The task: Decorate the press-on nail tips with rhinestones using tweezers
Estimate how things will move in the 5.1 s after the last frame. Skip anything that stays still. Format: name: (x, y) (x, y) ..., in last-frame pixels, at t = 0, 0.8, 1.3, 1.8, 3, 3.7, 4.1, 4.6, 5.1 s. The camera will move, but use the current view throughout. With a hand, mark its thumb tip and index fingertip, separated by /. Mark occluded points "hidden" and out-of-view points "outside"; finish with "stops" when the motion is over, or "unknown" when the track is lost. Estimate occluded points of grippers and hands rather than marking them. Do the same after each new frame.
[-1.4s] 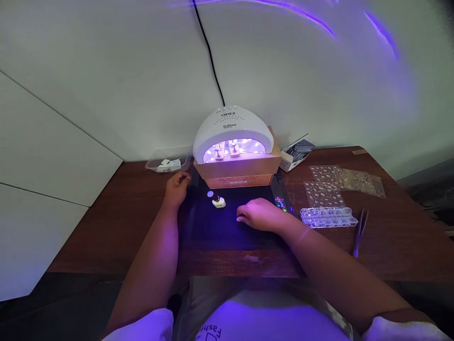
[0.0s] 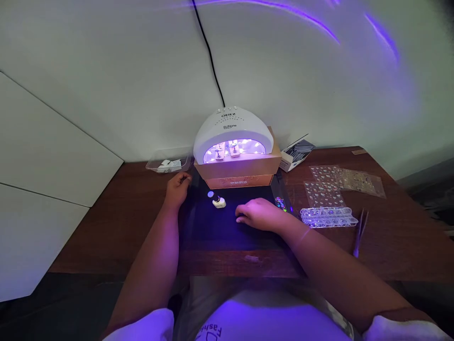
right hand: (238, 221)/(238, 218) (237, 221)/(238, 220) (237, 223)/(237, 220) (238, 224)/(237, 220) (238, 224)/(238, 222) (237, 225)/(239, 222) (237, 226)/(239, 223) (236, 211)/(237, 210) (240, 164)/(247, 159)

